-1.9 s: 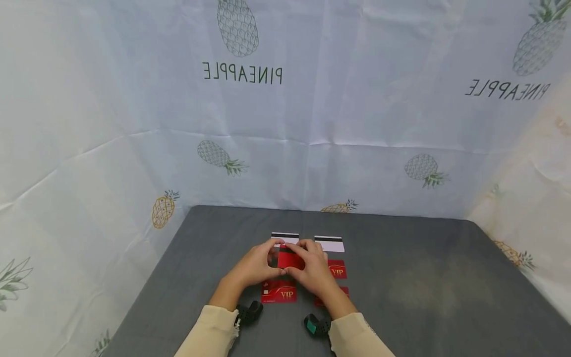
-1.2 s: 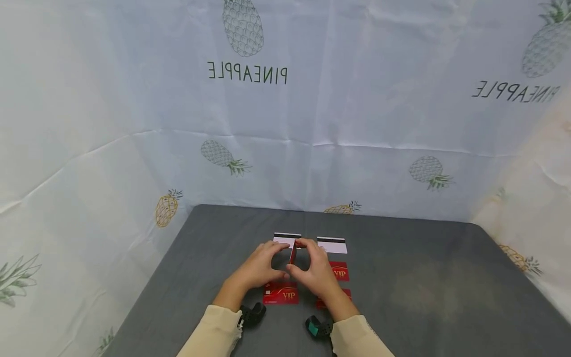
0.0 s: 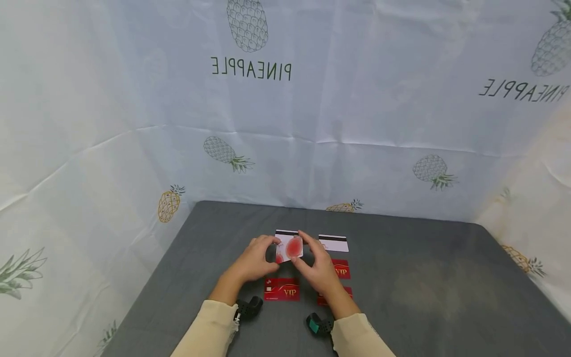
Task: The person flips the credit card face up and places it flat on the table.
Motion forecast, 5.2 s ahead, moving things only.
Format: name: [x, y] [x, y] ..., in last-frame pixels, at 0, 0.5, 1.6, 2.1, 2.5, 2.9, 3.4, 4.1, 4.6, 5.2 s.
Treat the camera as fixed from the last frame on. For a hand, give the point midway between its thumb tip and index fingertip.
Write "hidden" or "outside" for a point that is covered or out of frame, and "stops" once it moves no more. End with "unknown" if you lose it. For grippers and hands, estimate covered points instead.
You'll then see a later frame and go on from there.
red and white card with circle pattern: [289, 249] [285, 252] [284, 259] [284, 259] [284, 260] stops
left hand: [279, 257] [271, 255] [273, 261] [273, 261] [273, 261] [273, 261] [272, 258] [277, 238] stops
right hand: [296, 247] [293, 254] [293, 262] [293, 263] [293, 263] [293, 264] [293, 265] [293, 266] [290, 259] [299, 241]

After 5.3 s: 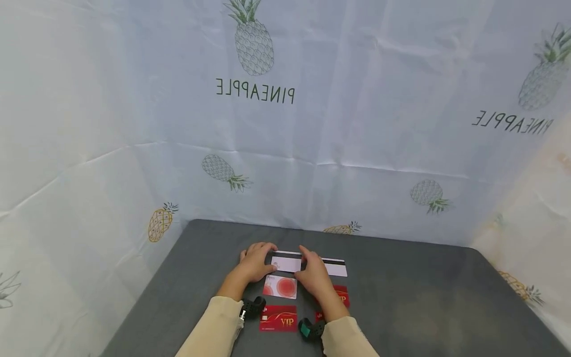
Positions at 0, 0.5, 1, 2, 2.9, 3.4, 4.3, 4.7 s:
left hand: [276, 263] [274, 259] [273, 256] [291, 260] [289, 258] [288, 263] [277, 256] [276, 259]

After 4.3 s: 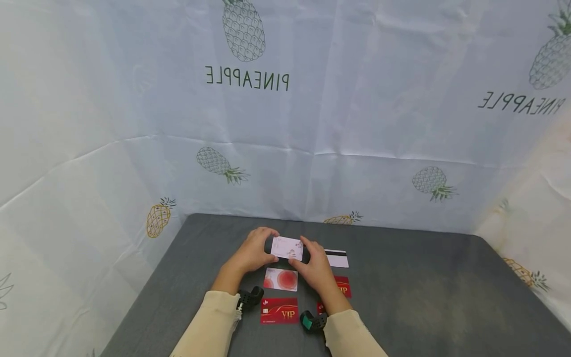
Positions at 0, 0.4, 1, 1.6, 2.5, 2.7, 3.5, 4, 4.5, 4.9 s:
right hand: [295, 250] [295, 255] [295, 258] [295, 255] [347, 253] [344, 255] [342, 261] stops

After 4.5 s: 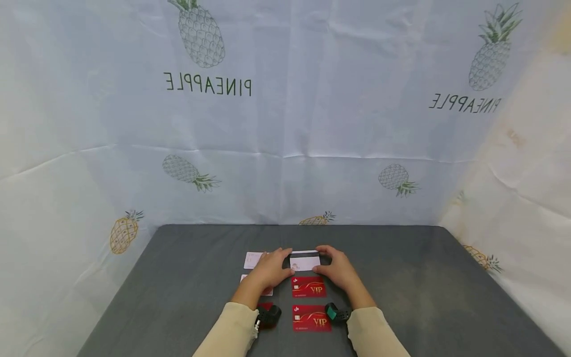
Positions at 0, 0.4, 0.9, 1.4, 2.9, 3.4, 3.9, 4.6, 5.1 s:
left hand: [293, 264] [293, 264] [292, 264] [292, 264] [292, 261] [299, 260] stops

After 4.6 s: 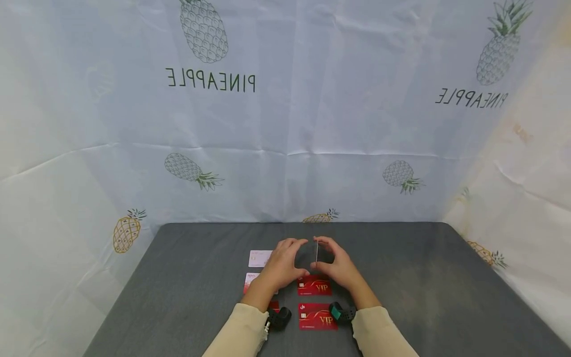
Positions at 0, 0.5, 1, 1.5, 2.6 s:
pale pink card with magnetic stripe: [317, 253] [313, 255] [310, 256] [304, 254] [308, 256]

